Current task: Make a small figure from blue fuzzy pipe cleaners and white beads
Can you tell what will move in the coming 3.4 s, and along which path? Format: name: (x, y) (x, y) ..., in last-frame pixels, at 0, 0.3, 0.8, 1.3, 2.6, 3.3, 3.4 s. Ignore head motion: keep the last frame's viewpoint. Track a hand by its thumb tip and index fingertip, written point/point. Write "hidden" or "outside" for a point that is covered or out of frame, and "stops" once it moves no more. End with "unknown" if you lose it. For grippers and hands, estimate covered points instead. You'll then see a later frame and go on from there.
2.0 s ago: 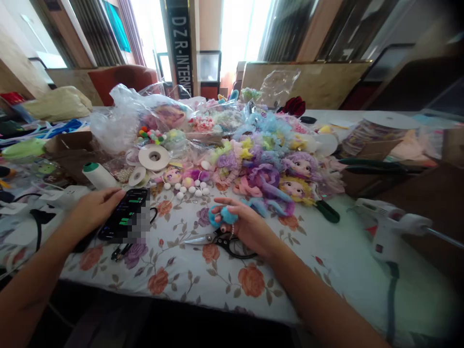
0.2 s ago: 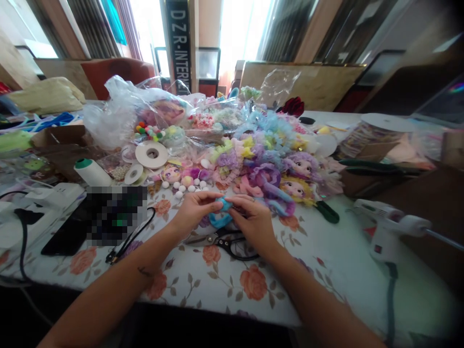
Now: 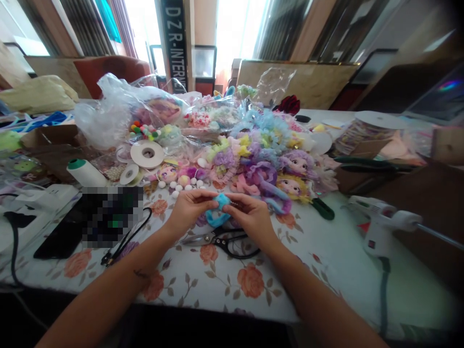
left hand: (223, 205)/(220, 195) (222, 209)/(220, 203) (222, 204)/(221, 197) (225, 209)/(222, 205) (224, 207)/(225, 200) (224, 204)/(224, 201) (225, 208)/(222, 204)
right hand: (222, 207)/(221, 197) (222, 211)/(221, 209) (224, 208)/(221, 204) (224, 210)/(219, 209) (224, 204)/(226, 204) stops

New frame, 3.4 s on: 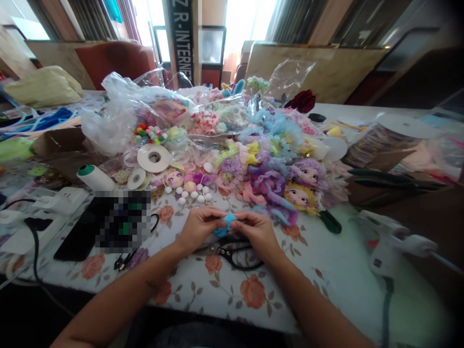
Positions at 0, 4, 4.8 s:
left hand: (231, 223)/(228, 218) (213, 201)/(213, 183) (228, 203)/(230, 186)
right hand: (229, 222)/(232, 220) (189, 247)/(197, 191) (202, 245)/(210, 193)

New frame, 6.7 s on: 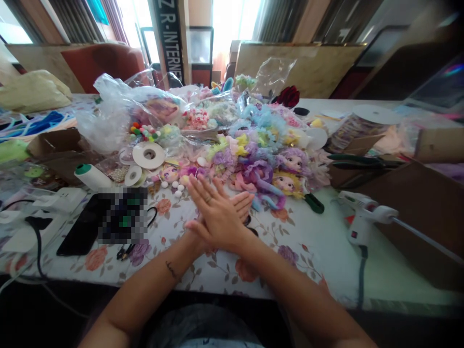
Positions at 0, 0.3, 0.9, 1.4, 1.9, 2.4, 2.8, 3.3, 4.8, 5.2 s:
blue fuzzy ball: hidden hidden hidden (215, 207) (202, 187) (211, 196) (220, 204) (221, 216) (228, 198) (223, 201)
blue fuzzy pipe cleaner: hidden hidden hidden hidden (218, 213) (229, 197) (237, 188) stops
black-handled scissors: (249, 226) (249, 226) (249, 226) (249, 226) (221, 233) (236, 212) (230, 210) (223, 208) stops
left hand: (216, 191)/(218, 177) (225, 195)/(239, 180) (226, 192)/(225, 176) (213, 192)/(225, 193) (199, 182)/(207, 172) (222, 200)/(219, 189) (222, 206)/(226, 201) (240, 222)/(241, 197) (217, 193)/(216, 192) (228, 204)/(228, 199)
right hand: (190, 220)/(191, 183) (193, 223)/(193, 183) (195, 218)/(191, 186) (225, 190)/(223, 170) (228, 246)/(216, 216) (234, 196)/(232, 190) (228, 203)/(223, 198) (224, 206)/(220, 211) (235, 194)/(233, 200) (229, 198)/(227, 204)

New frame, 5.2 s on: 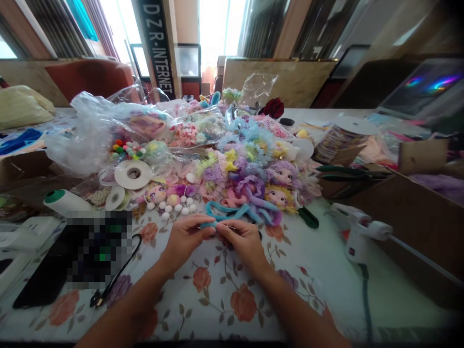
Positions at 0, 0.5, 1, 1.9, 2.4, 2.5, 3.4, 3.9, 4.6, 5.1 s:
left hand: (216, 229)/(216, 223) (218, 235)/(218, 221) (213, 226)/(211, 216) (211, 229)/(212, 225) (214, 231)/(219, 222) (214, 232)/(218, 226) (127, 224)/(95, 206) (128, 211)/(102, 191) (214, 234)/(215, 222) (213, 234)/(213, 229)

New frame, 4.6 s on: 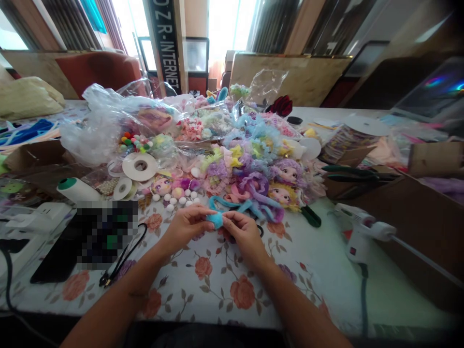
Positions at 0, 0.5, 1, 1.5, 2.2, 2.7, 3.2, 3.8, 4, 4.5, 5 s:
left hand: (218, 225)/(219, 214) (217, 225)/(217, 221) (216, 225)/(218, 215) (217, 223)/(217, 221) (215, 222)/(216, 214) (215, 223)/(215, 215) (215, 225)/(216, 218) (213, 218)/(216, 214) (214, 221)/(215, 215) (216, 222)/(217, 215) (212, 217)/(215, 212)

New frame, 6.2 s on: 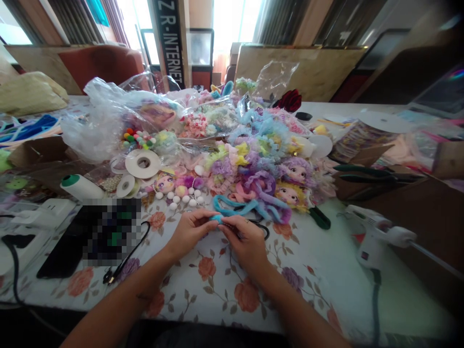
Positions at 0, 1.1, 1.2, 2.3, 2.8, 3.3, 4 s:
blue fuzzy ball: (217, 219) (216, 221) (216, 221) (222, 211) (219, 222) (217, 219) (217, 218)
left hand: (219, 222)/(221, 214) (220, 224)/(220, 216) (220, 224)/(220, 217) (206, 207)/(206, 197) (213, 221)/(219, 216) (219, 224)/(222, 212) (218, 220)/(218, 213)
right hand: (222, 225)/(220, 223) (226, 223)/(219, 223) (226, 224)/(219, 224) (227, 218)/(224, 222) (230, 217)/(228, 221) (230, 217)/(227, 220) (221, 225)/(220, 228)

